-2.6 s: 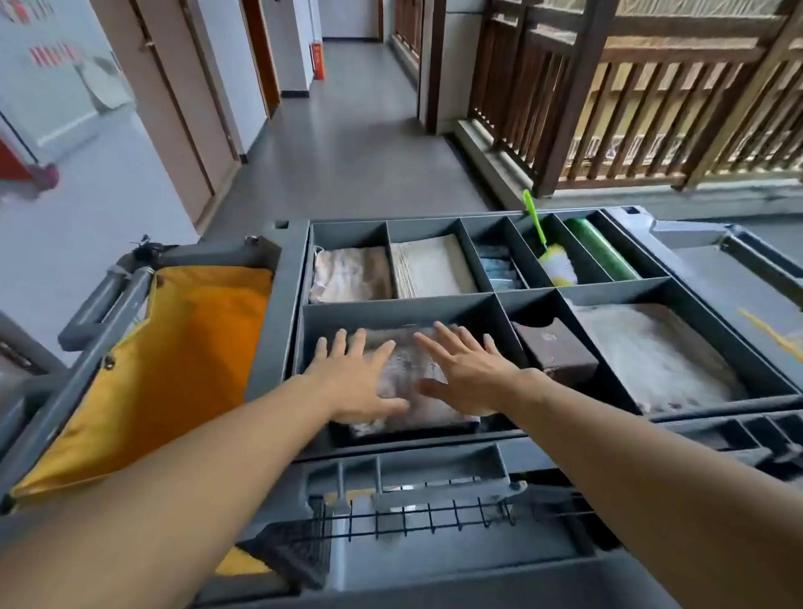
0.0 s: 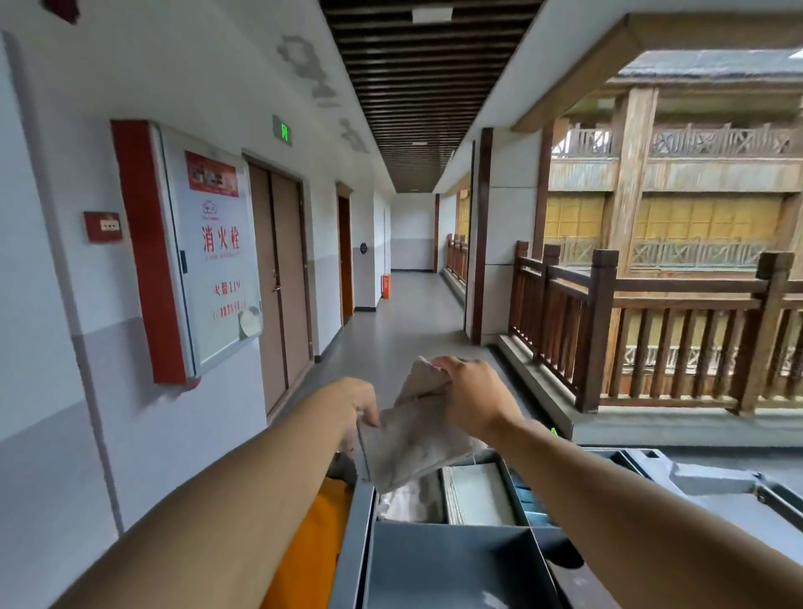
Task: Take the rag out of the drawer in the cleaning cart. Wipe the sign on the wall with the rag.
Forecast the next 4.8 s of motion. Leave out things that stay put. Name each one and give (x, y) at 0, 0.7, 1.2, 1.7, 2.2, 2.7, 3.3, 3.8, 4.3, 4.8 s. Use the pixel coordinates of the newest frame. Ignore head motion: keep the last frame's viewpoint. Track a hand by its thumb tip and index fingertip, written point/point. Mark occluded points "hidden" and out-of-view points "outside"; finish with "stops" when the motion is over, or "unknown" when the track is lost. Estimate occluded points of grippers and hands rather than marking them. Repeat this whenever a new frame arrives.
gray rag: (417, 433) (283, 299) (108, 201) outside hidden hidden hidden hidden hidden hidden
left hand: (381, 425)/(373, 414) (225, 286)/(228, 277) (14, 231)/(39, 197) unknown
right hand: (466, 390)/(430, 357) (343, 241)/(317, 222) (155, 42)/(136, 22) unknown

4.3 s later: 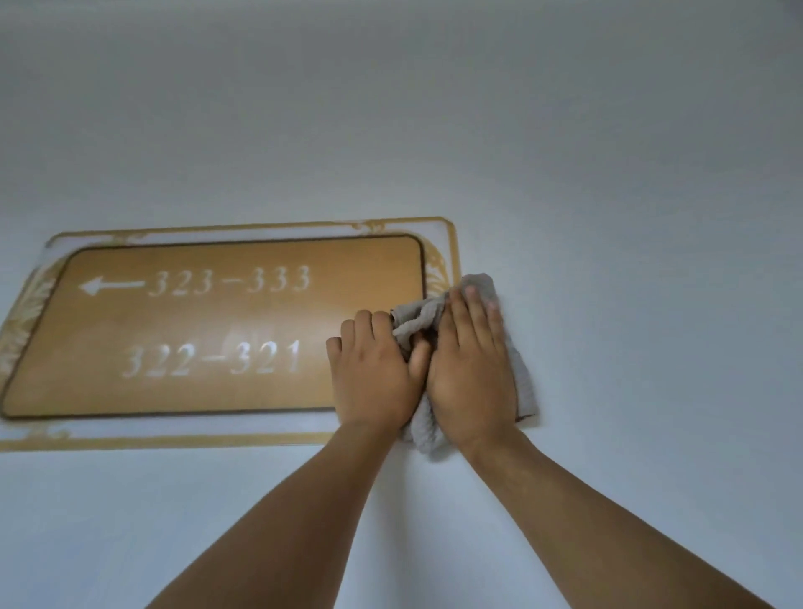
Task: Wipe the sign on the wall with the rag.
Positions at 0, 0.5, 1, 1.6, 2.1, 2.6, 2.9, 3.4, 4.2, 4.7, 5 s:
gray rag: (457, 364) (464, 366) (462, 439) (456, 393) (458, 415) (467, 433) (462, 349) (453, 273) (471, 361) (467, 485) (445, 500)
left hand: (414, 337)/(390, 339) (409, 377)/(388, 334) (373, 496)/(357, 434) (366, 502)/(357, 441) (364, 512)/(357, 452) (366, 523)/(360, 456) (366, 523)/(360, 455) (360, 526)/(360, 458) (364, 516)/(358, 452) (340, 548)/(351, 475) (203, 547)/(209, 473)
right hand: (432, 336)/(449, 297) (424, 343)/(462, 291) (419, 414)/(453, 351) (413, 373)/(452, 317) (412, 393)/(455, 336) (420, 400)/(470, 349) (416, 320)/(458, 278) (411, 249)/(448, 228) (424, 338)/(457, 294) (417, 448)/(469, 388) (402, 447)/(472, 405)

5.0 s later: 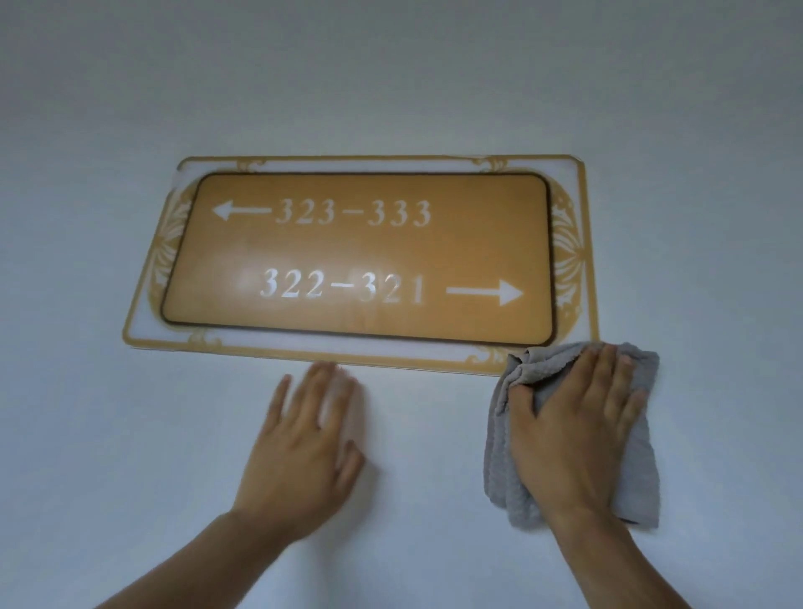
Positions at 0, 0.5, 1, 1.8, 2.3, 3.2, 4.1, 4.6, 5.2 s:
gray rag: (572, 434) (530, 463) (339, 451) (129, 401) (133, 410) (104, 407) (181, 220) (172, 226) (108, 270)
left hand: (349, 446)/(343, 387) (153, 449)/(126, 392) (138, 467)/(122, 391) (59, 360)/(81, 328) (65, 356)/(90, 326) (72, 363)/(95, 332) (65, 219)/(93, 223) (92, 238)/(110, 226) (66, 257)/(84, 200)
right hand: (529, 383)/(605, 351) (480, 398)/(571, 390) (287, 404)/(360, 370) (79, 367)/(141, 325) (139, 375)/(129, 341) (116, 344)/(124, 344) (164, 167)/(175, 159) (142, 179)/(171, 174) (100, 217)/(104, 207)

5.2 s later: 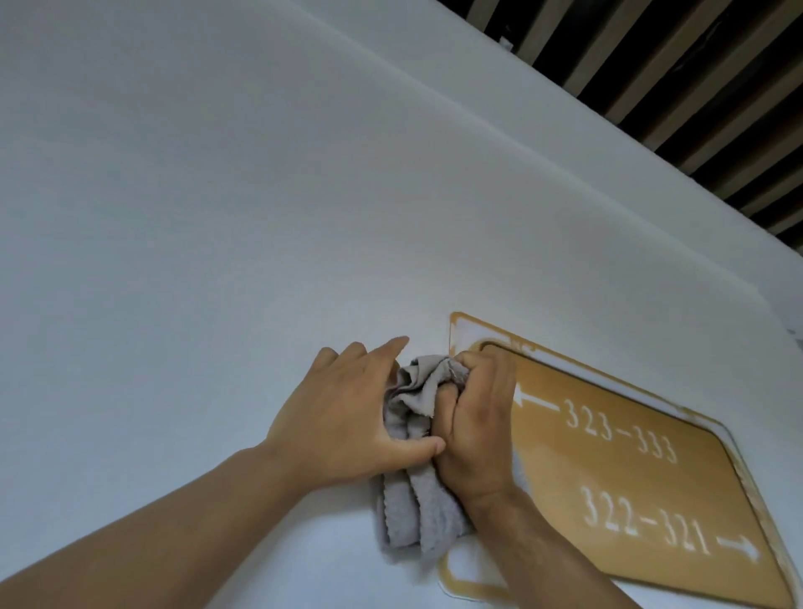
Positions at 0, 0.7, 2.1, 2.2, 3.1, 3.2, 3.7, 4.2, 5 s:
gray rag: (439, 457) (450, 499) (468, 316) (469, 319) (609, 381) (624, 386) (695, 417) (706, 421) (747, 455)
left hand: (447, 444)/(413, 344) (390, 444)/(375, 447) (419, 302)/(383, 257) (427, 291)/(375, 262) (532, 341)/(532, 332) (537, 344)/(538, 335) (539, 377)/(548, 360) (620, 404)/(624, 383) (690, 414)/(678, 400)
right hand: (455, 383)/(453, 369) (455, 516)/(454, 455) (460, 304)/(451, 280) (464, 307)/(454, 285) (604, 365)/(588, 354) (620, 370)/(605, 361) (688, 402)/(674, 397) (704, 408)/(687, 399) (741, 435)/(738, 433)

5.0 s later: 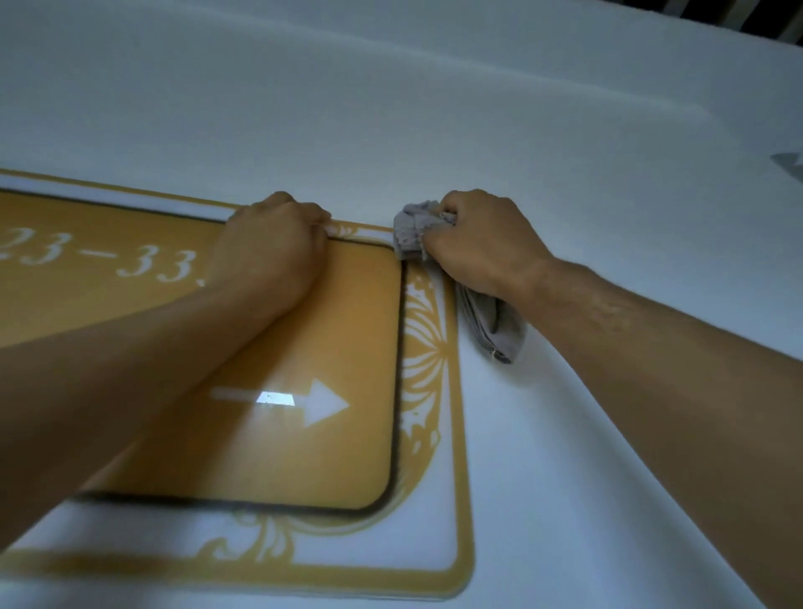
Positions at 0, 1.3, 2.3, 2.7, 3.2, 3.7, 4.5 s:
gray rag: (462, 269) (374, 438) (385, 370) (384, 385) (393, 369) (399, 384) (394, 500)
left hand: (312, 219)/(328, 213) (329, 323)/(375, 250) (414, 353)/(381, 269) (411, 359)/(374, 283) (308, 314)/(310, 283) (337, 348)/(332, 290) (82, 553)/(136, 416)
right hand: (431, 235)/(434, 235) (362, 289)/(403, 297) (436, 217)/(461, 235) (359, 253)/(381, 272) (319, 339)/(375, 279) (302, 383)/(344, 278) (254, 458)/(350, 349)

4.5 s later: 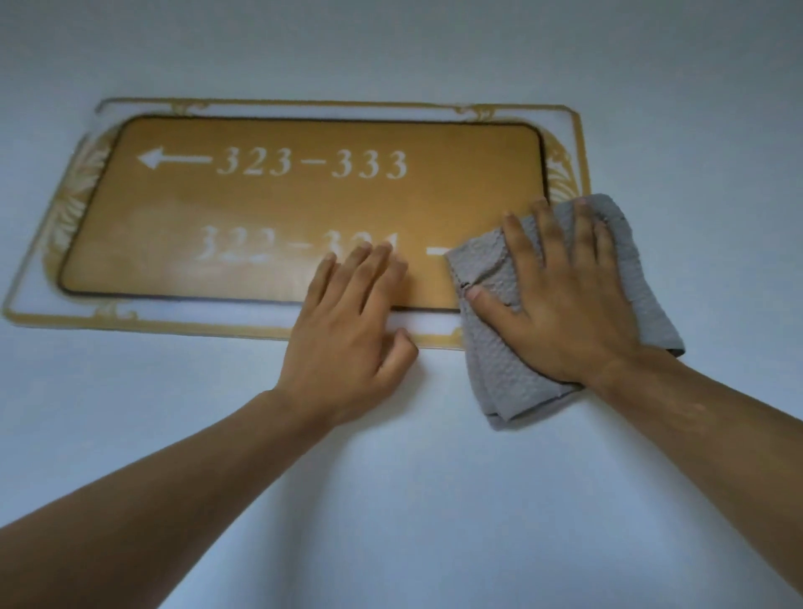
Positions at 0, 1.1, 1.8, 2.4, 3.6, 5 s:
gray rag: (560, 308) (534, 141) (532, 143) (508, 235) (452, 237) (395, 162)
left hand: (402, 329)/(395, 266) (375, 228)/(349, 180) (376, 227)/(345, 175) (375, 229)/(341, 183) (353, 245)/(339, 231) (325, 201)/(299, 167)
right hand: (473, 285)/(512, 216) (464, 115)/(501, 73) (461, 117)/(503, 73) (436, 216)/(470, 160) (372, 209)/(410, 151) (319, 144)/(361, 89)

